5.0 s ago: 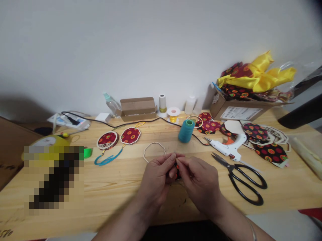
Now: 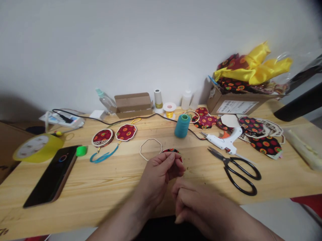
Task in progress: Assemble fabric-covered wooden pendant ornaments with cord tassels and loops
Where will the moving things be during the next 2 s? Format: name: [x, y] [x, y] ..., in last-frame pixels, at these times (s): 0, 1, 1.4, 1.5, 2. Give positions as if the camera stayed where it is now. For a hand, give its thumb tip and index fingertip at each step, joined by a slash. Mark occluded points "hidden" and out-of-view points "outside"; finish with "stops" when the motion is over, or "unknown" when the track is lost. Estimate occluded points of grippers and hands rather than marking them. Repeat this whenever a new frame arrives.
black-handled scissors: [234, 168] [232, 168] [231, 171] [227, 174] [215, 188]
thin teal thread with needle: [176, 173] [173, 177] [176, 179] stops
right hand: [178, 216]/[180, 219] [234, 170]/[232, 161] [235, 175]/[234, 164] [231, 178]/[230, 168] [211, 195]/[211, 191]

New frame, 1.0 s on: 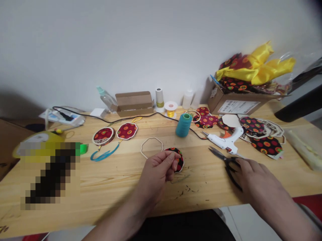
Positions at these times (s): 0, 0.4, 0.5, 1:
black-handled scissors: [233, 167] [232, 170] [229, 173] [217, 187]
right hand: [234, 170]/[233, 161] [236, 175]/[234, 163] [231, 177]/[231, 168] [212, 194]/[213, 190]

